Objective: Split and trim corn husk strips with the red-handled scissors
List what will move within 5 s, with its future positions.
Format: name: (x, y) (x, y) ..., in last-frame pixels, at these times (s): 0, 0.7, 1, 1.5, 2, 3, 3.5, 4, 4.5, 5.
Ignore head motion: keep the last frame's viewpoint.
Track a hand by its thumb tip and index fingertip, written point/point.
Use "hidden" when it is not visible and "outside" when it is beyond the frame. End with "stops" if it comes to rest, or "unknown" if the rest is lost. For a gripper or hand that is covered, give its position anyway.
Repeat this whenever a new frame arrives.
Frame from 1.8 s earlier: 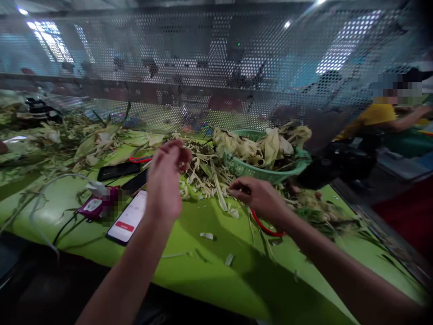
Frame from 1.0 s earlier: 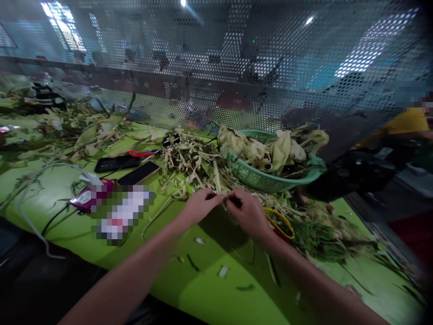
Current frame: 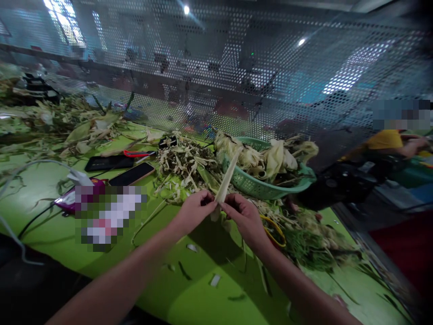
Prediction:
narrow pale corn husk strip: (226, 181) (229, 185) (230, 186) (230, 186) (231, 179) (189, 166) (216, 174) (221, 181) (181, 162) (181, 161)
left hand: (217, 204)/(215, 205) (218, 204)/(217, 207) (219, 206)/(218, 207) (219, 206)/(219, 206) (217, 202)/(214, 204) (198, 185)/(195, 188) (213, 197)/(211, 198) (217, 200)/(217, 204) (184, 177)/(188, 175) (186, 180)/(188, 178)

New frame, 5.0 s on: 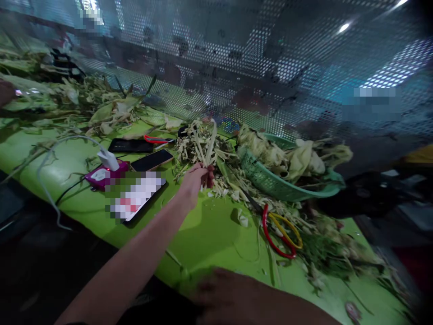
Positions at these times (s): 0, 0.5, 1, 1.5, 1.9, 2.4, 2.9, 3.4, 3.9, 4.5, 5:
narrow pale corn husk strip: (208, 152) (200, 151) (207, 152) (212, 155) (226, 169) (225, 163) (229, 166) (232, 171) (226, 167) (221, 163) hidden
wide green corn husk: (227, 171) (227, 171) (227, 170) (250, 146) (244, 157) (250, 153) (256, 155) (253, 158) (247, 159) (250, 172) (226, 159)
left hand: (209, 171)/(212, 169) (206, 170)/(208, 170) (211, 167)/(214, 175) (221, 171)/(217, 177) (232, 180)/(231, 187) (229, 183)/(225, 181) (232, 183)/(229, 184) (235, 195)/(233, 183) (226, 183)/(227, 183) (229, 181)/(224, 185) (224, 182)/(219, 177)
right hand: outside/(193, 316) (239, 187)/(239, 187) (236, 187)/(236, 178) (254, 172)/(254, 168) (248, 177)/(248, 172) (240, 179)/(241, 172) (242, 184)/(241, 173) (243, 190)/(240, 184) (239, 183)/(237, 178) (242, 179)/(236, 180) (224, 194)/(220, 183)

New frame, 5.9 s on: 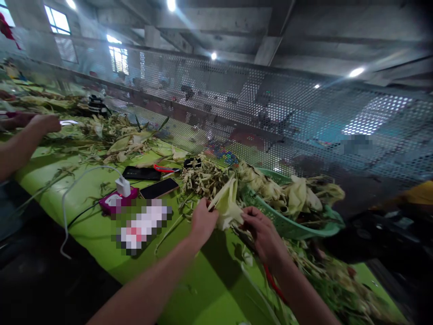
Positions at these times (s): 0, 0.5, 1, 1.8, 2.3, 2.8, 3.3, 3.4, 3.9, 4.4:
narrow pale corn husk strip: hidden (214, 184) (216, 184) (215, 188) (232, 197) (237, 203) (241, 207) (241, 208) (232, 204) (219, 191)
wide green corn husk: (228, 203) (310, 191) (254, 191) (239, 198) (217, 191) stops
left hand: (214, 211)/(213, 208) (212, 197)/(210, 192) (230, 198)/(228, 201) (221, 205)/(224, 198) (235, 219)/(236, 214) (237, 220)/(236, 221) (247, 222)/(245, 221) (246, 223)/(243, 222) (231, 211)/(227, 211) (229, 204)/(226, 205)
right hand: (242, 214)/(243, 216) (345, 211)/(348, 209) (273, 206)/(273, 207) (249, 216)/(251, 218) (240, 218)/(240, 218) (240, 222)/(240, 223) (241, 224)/(243, 227) (241, 224)/(241, 226) (257, 223)/(257, 225) outside/(414, 245)

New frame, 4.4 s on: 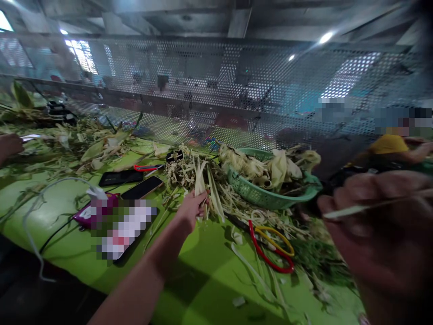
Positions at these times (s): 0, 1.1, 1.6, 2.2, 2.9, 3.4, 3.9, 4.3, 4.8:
narrow pale corn husk strip: (200, 181) (218, 185) (215, 188) (220, 187) (206, 183) (202, 185) (202, 182) (235, 192) (243, 198)
left hand: (211, 192)/(209, 193) (224, 201)/(227, 200) (221, 200)/(227, 198) (227, 202)/(231, 203) (220, 195)/(219, 200) (217, 191)/(213, 198) (217, 193)/(216, 199) (228, 208)/(225, 205) (236, 210)/(237, 215)
right hand: (386, 188)/(367, 196) (226, 208)/(223, 205) (223, 209)/(221, 205) (220, 215)/(220, 215) (213, 220)/(213, 224) (213, 225)/(218, 221) (214, 223)/(223, 224) (232, 203)/(229, 194) (235, 201)/(233, 205)

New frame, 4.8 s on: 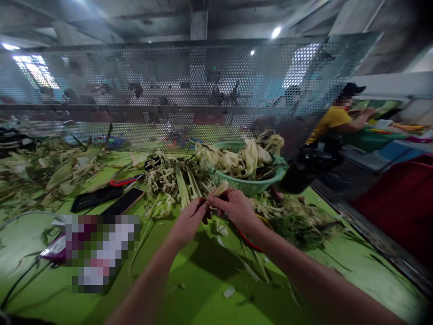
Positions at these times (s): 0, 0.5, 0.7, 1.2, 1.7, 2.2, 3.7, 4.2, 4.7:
narrow pale corn husk strip: (216, 191) (193, 201) (186, 194) (186, 199) (180, 188) (177, 189) (169, 186) (171, 186) (174, 188)
left hand: (211, 205)/(214, 209) (191, 192)/(194, 195) (188, 190)/(189, 192) (184, 188)/(186, 193) (181, 187)/(183, 193) (179, 187)/(181, 194) (171, 184)/(173, 192) (174, 186)/(175, 193) (176, 188)/(177, 194)
right hand: (209, 197)/(210, 201) (209, 195)/(207, 194) (195, 216)/(196, 213) (194, 224)/(195, 218) (214, 216)/(212, 216) (253, 283)/(247, 282) outside outside outside

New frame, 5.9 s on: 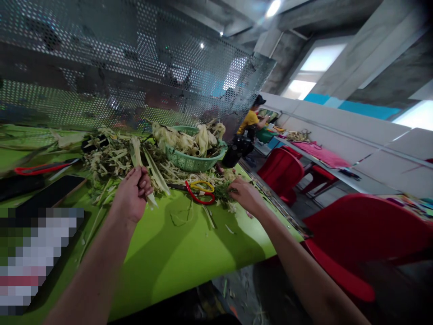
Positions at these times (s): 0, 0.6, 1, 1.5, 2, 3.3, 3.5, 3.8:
narrow pale corn husk strip: (140, 166) (140, 164) (138, 160) (150, 156) (163, 163) (160, 163) (148, 158) (142, 158)
left hand: (143, 167)/(146, 173) (145, 167)/(148, 172) (143, 164)/(145, 170) (148, 165)/(154, 171) (156, 171)/(157, 182) (158, 171)/(158, 182) (149, 167)/(150, 178) (145, 164)/(146, 176)
right hand: (232, 193)/(228, 192) (225, 162)/(227, 162) (186, 144)/(190, 145) (167, 174)/(168, 177) (169, 176)/(168, 179) (172, 178)/(170, 179) (175, 184)/(172, 184) (185, 179)/(177, 175)

